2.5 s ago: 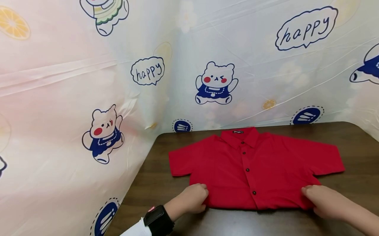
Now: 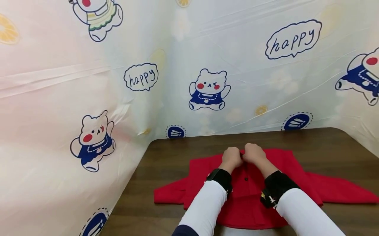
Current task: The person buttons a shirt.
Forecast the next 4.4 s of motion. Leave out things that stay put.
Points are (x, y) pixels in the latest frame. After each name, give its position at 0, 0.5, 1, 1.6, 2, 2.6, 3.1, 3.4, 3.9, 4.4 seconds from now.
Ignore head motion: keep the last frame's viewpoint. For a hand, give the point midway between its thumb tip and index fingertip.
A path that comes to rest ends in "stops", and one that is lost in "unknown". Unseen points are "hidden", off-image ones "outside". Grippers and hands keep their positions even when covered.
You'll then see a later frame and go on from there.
left hand: (234, 161) (236, 158) (236, 156) (236, 154) (236, 156) (235, 156) (232, 164) (234, 177) (241, 182) (242, 183)
right hand: (242, 156) (240, 158) (239, 156) (238, 159) (238, 159) (238, 158) (242, 162) (240, 179) (246, 179) (247, 181)

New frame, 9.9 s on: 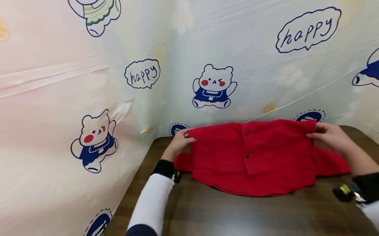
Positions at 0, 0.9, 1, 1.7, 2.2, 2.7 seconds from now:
red short-sleeved button-up shirt: (252, 158) (260, 192) (260, 191) (257, 185) (252, 176) (252, 176)
left hand: (190, 135) (185, 215) (186, 213) (220, 202) (215, 192) unknown
right hand: (301, 136) (328, 226) (321, 215) (281, 201) (271, 191) (271, 191)

